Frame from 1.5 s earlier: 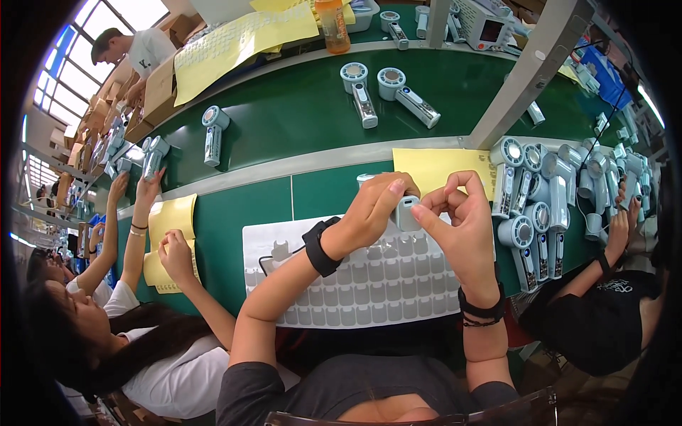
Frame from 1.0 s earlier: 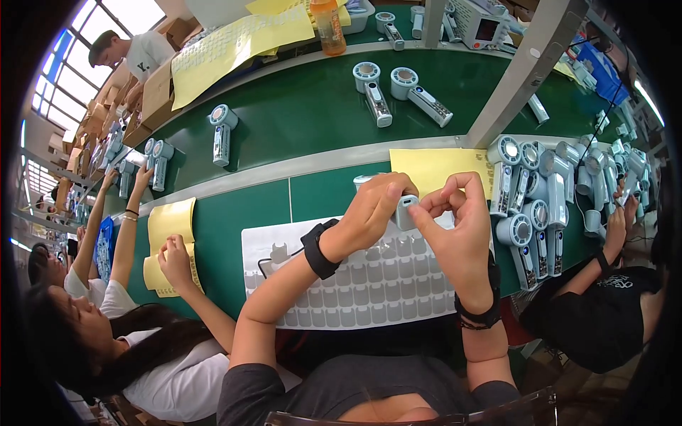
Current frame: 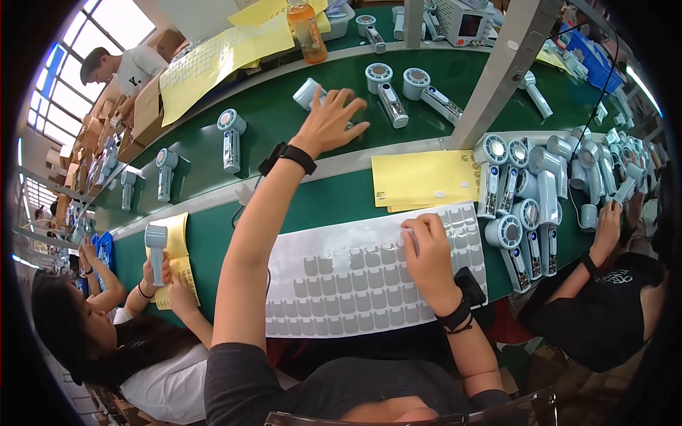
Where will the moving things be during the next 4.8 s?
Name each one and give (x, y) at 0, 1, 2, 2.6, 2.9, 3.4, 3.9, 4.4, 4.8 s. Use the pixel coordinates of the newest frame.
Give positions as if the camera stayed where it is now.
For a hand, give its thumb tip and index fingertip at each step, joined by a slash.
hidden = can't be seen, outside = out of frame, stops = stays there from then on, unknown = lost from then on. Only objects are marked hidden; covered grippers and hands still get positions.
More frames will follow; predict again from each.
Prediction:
light blue handheld fan: (322, 104) (405, 95) stops
light blue handheld fan: (386, 94) (349, 169) (371, 218) (366, 220) (365, 221) (362, 220) (369, 208) (312, 106) (362, 100)
light blue handheld fan: (231, 140) (231, 140) (231, 140) (231, 140) (231, 140) (231, 140) (231, 140) (231, 140) (373, 90)
left hand: (358, 118)/(360, 105) (342, 145)/(345, 123) (363, 231)/(405, 218) (366, 231)/(405, 219) (365, 232)/(405, 220) (371, 235)/(405, 218) (405, 247)/(402, 226) (362, 130)/(345, 118) (389, 120)/(365, 110)
right hand: (406, 233)/(409, 225) (413, 249)/(411, 244) (400, 231)/(429, 200) (399, 231)/(428, 204) (401, 233)/(429, 204) (398, 231)/(427, 206) (417, 222)/(436, 200) (407, 245)/(398, 239) (399, 255)/(397, 249)

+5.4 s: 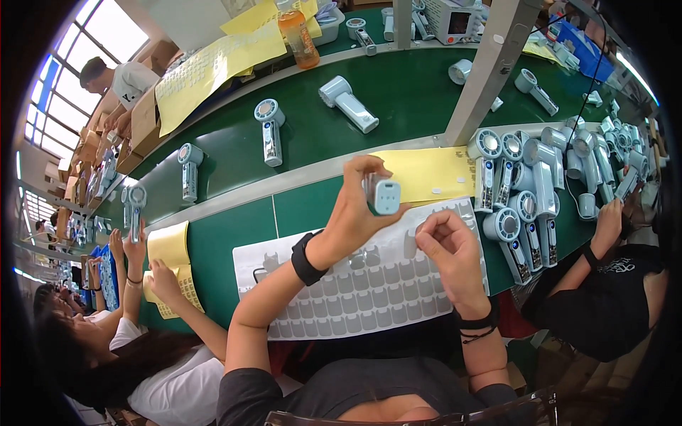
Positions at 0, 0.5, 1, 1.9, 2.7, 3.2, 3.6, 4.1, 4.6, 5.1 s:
light blue handheld fan: (382, 194) (368, 203) (367, 202) (264, 127) (313, 117) stops
light blue handheld fan: (270, 131) (270, 131) (270, 131) (270, 131) (340, 109) (369, 191) (378, 214) stops
left hand: (398, 200)/(379, 166) (401, 227)/(399, 198) (402, 228)/(398, 197) (288, 150)/(302, 134) (349, 124)/(356, 99) (400, 203)/(389, 175) (406, 234)/(412, 208) stops
right hand: (413, 238)/(421, 230) (396, 220)/(420, 194) (394, 217)/(424, 196) (384, 251)/(382, 243) (379, 257)/(383, 251) (421, 218)/(438, 195) (408, 218)/(437, 196) (408, 219)/(436, 199) stops

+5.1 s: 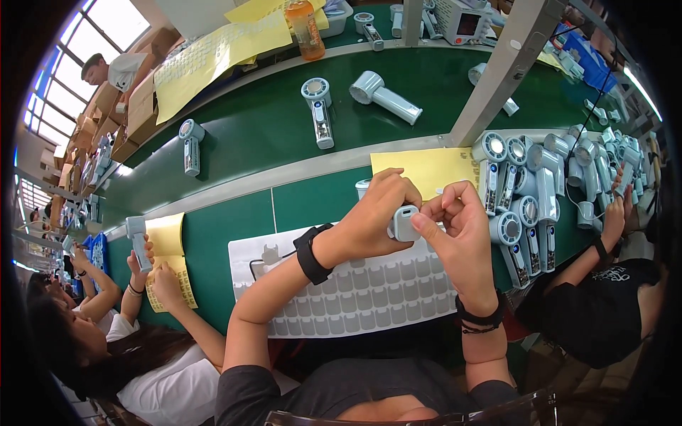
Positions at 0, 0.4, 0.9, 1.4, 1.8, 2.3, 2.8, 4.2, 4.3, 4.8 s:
light blue handheld fan: (394, 214) (395, 219) (303, 122) (350, 107) stops
light blue handheld fan: (318, 111) (318, 111) (318, 111) (318, 111) (369, 89) (336, 133) (345, 131) (370, 198) (371, 199) (377, 210)
left hand: (411, 234)/(419, 207) (417, 238)/(418, 214) (344, 147)/(344, 144) (362, 119)/(367, 111) (367, 106)/(372, 78) (363, 133)/(332, 106) (388, 127)/(384, 106) (358, 170)/(386, 180) (354, 179)/(388, 184) (363, 213)/(398, 199)
right hand: (412, 218)/(441, 203) (413, 224)/(439, 206) (408, 229)/(414, 207) (370, 259)/(366, 253) (362, 258)/(364, 252) (365, 253)/(364, 243) (366, 255)/(360, 246) (368, 257)/(370, 251) (382, 252)/(386, 246) (402, 214)/(429, 194)

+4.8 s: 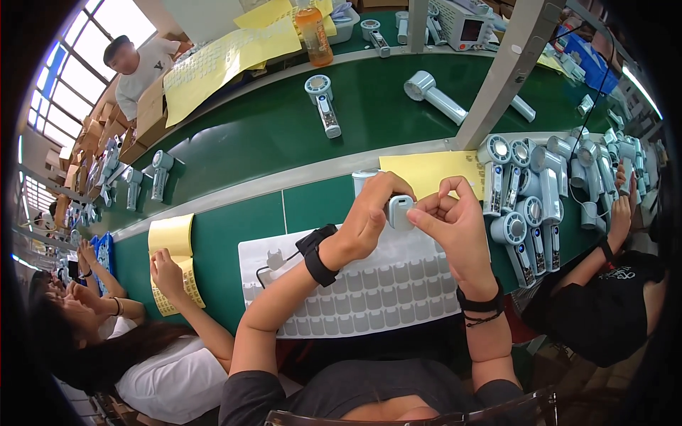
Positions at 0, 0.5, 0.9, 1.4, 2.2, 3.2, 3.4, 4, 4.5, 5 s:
light blue handheld fan: (390, 204) (389, 202) (390, 203) (389, 203) (392, 201) (392, 95) stops
light blue handheld fan: (323, 104) (323, 104) (323, 104) (323, 104) (323, 104) (323, 104) (432, 87) (316, 109) (323, 200) (335, 219)
left hand: (375, 210)/(407, 199) (375, 210)/(407, 200) (377, 209)/(408, 200) (378, 210)/(406, 199) (398, 212)/(410, 200) (418, 103)/(434, 87) (428, 104)/(446, 99) (277, 90)/(292, 79) (300, 176)/(345, 185) (333, 199)/(362, 209)
right hand: (411, 213)/(437, 193) (409, 213)/(438, 194) (409, 213)/(437, 194) (407, 212)/(436, 195) (408, 212)/(436, 195) (405, 251)/(410, 237) (399, 259)/(397, 247) (353, 265)/(345, 252) (347, 263)/(343, 256) (382, 247)/(395, 231)

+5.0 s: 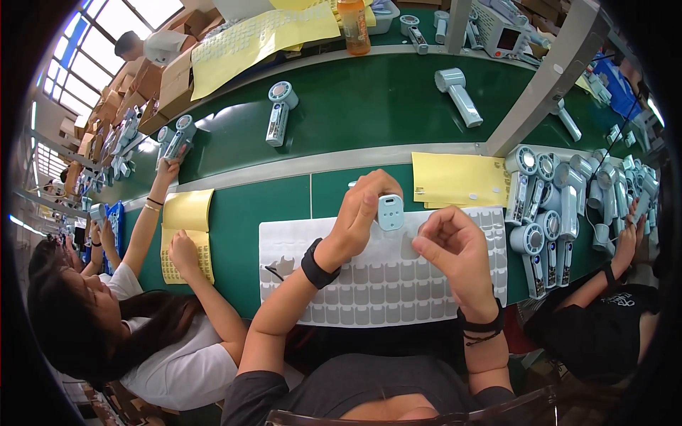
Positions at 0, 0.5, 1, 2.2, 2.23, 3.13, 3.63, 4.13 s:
light blue handheld fan: (387, 210) (391, 210) (394, 211) (400, 97) (439, 103) stops
light blue handheld fan: (279, 113) (279, 113) (279, 113) (279, 113) (279, 113) (356, 133) (400, 195) (399, 199)
right hand: (412, 243)/(426, 229) (410, 226)/(439, 202) (410, 223)/(438, 202) (393, 250)/(396, 237) (387, 253)/(387, 241) (341, 256)/(343, 249) (426, 212)/(440, 187) (419, 203)/(445, 188)

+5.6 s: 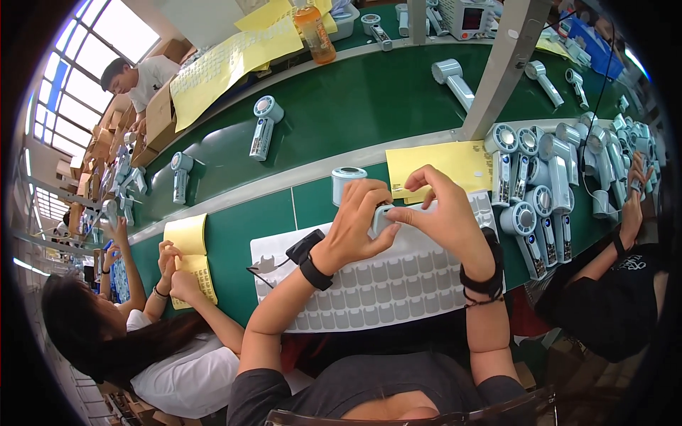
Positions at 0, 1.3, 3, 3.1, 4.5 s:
light blue handheld fan: (367, 204) (397, 97) stops
light blue handheld fan: (263, 127) (298, 111) (354, 199) stops
left hand: (395, 228)/(388, 196) (308, 138)/(289, 126) (391, 211)/(371, 189) stops
right hand: (406, 199)/(418, 181) (361, 280)/(359, 272) (384, 203)/(413, 184) stops

